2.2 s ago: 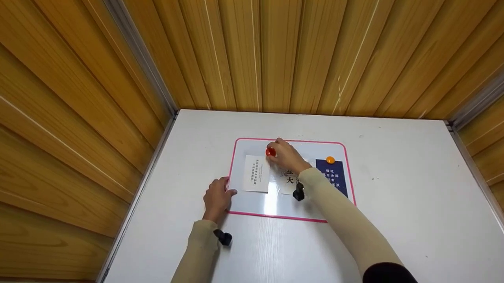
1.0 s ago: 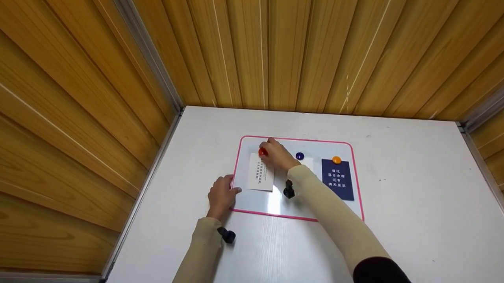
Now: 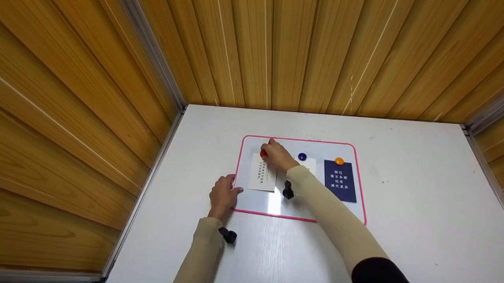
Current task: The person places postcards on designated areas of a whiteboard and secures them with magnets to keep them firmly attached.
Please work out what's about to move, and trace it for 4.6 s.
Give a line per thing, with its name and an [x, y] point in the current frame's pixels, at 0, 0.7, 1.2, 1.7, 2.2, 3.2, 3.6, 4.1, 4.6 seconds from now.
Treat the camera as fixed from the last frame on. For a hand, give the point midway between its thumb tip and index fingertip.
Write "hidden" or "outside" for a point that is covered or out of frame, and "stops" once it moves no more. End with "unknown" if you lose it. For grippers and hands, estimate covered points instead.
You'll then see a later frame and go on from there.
right hand: [266, 157] [266, 155] [266, 157] [267, 156] [271, 155] [302, 165] [320, 174] [345, 178] [376, 184]

